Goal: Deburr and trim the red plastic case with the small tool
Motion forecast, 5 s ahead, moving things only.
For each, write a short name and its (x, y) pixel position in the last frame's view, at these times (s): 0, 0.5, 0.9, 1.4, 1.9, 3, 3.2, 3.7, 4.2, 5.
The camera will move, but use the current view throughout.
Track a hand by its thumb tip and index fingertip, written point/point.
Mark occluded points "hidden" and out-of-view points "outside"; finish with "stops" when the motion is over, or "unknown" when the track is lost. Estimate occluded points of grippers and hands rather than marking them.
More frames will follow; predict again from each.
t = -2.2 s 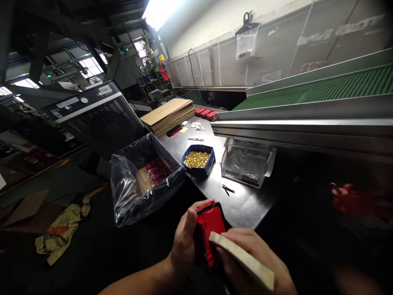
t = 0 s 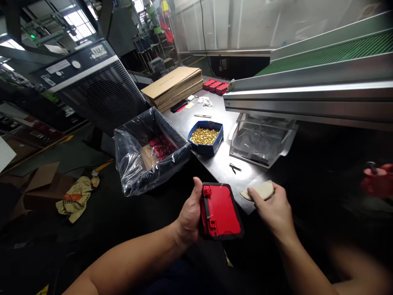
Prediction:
red and black plastic case: (221, 211) (193, 195) (181, 198) (179, 197) (182, 197) (187, 197) (187, 198) (188, 199) (194, 194) (203, 207)
beige half-round pad: (259, 191) (255, 187) (250, 184) stops
small metal nail clipper: (235, 168) (235, 168) (228, 166) (232, 175) (223, 191) (229, 189) (225, 193) (226, 192) hidden hidden
left hand: (195, 176)/(225, 193) (181, 209)/(184, 173) (188, 238)/(163, 178) (204, 225)/(154, 183) (208, 218)/(156, 189) (209, 223)/(162, 181) (211, 223)/(163, 182) (213, 227)/(164, 185) (210, 227)/(174, 171) (222, 241)/(204, 171)
right hand: (250, 187)/(264, 183) (235, 169)/(241, 163) (228, 171)/(228, 169) (231, 177)/(235, 164) (224, 200)/(227, 187) (231, 193)/(241, 187) (225, 198)/(233, 191) (225, 196)/(234, 191) (239, 183)/(233, 192) (205, 236)/(203, 187)

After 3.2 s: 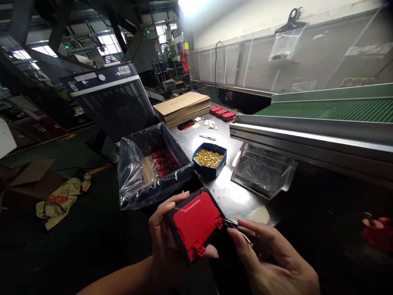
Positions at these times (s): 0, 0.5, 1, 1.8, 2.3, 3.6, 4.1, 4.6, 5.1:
red and black plastic case: (196, 225) (197, 226) (203, 221) (207, 236) (211, 247) (214, 260) (214, 257) (215, 257) (215, 260)
small metal nail clipper: (239, 229) (240, 228) hidden hidden (230, 232) (248, 225) (251, 226) (248, 239) (247, 242)
left hand: (217, 255)/(176, 205) (219, 261)/(177, 208) (218, 261)/(185, 194) (226, 279)/(213, 198) (219, 279)/(225, 209) (220, 285)/(228, 228) (219, 271)/(224, 229) (219, 268)/(225, 226) (218, 276)/(226, 228)
right hand: (233, 231)/(240, 223) (233, 229)/(240, 223) (244, 215)/(237, 222) (208, 270)/(207, 212) (222, 236)/(219, 223) (253, 210)/(242, 216) (258, 235)/(255, 215) (251, 242)/(251, 231) (250, 243)/(252, 235)

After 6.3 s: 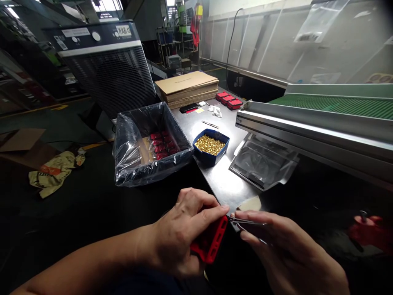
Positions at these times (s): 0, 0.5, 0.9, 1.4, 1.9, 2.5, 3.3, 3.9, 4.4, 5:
red and black plastic case: (211, 238) (211, 238) (211, 238) (194, 246) (169, 253) (179, 245) (191, 236) (195, 238) (196, 243) (199, 242)
small metal nail clipper: (247, 226) (247, 223) (246, 223) (250, 207) (234, 198) (225, 197) (194, 219) (199, 220) (200, 223) (204, 219)
left hand: (210, 253)/(230, 208) (209, 254)/(229, 208) (208, 251)/(229, 208) (201, 285)/(210, 228) (176, 231)/(165, 243) (172, 200)/(191, 209) (177, 189)/(202, 201) (180, 189)/(204, 203) (182, 190)/(207, 209) (183, 190)/(209, 210)
right hand: (247, 235)/(247, 219) (249, 231)/(249, 220) (243, 232)/(244, 219) (250, 212)/(253, 203) (230, 200)/(234, 197) (224, 199)/(227, 201) (194, 223)/(192, 224) (200, 225)/(198, 224) (203, 224)/(197, 217) (210, 224)/(205, 212)

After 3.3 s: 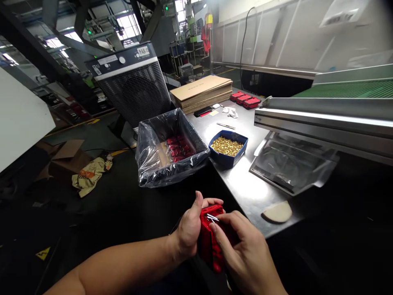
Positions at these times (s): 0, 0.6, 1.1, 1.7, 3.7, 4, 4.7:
red and black plastic case: (212, 237) (217, 239) (218, 245) (220, 245) (240, 226) (246, 223) (250, 241)
small metal nail clipper: (214, 220) (220, 221) (221, 225) (224, 220) hidden (284, 206) (307, 211)
left hand: (196, 189)/(221, 203) (199, 189)/(224, 205) (200, 191)/(227, 211) (201, 191)/(230, 213) (262, 263)/(232, 215) (241, 237)/(227, 211) (249, 274)/(236, 229)
right hand: (215, 224)/(213, 224) (222, 226)/(219, 225) (224, 226)/(217, 217) (232, 226)/(226, 213) (246, 209)/(243, 224) (286, 201)/(273, 203) (319, 206)/(285, 205)

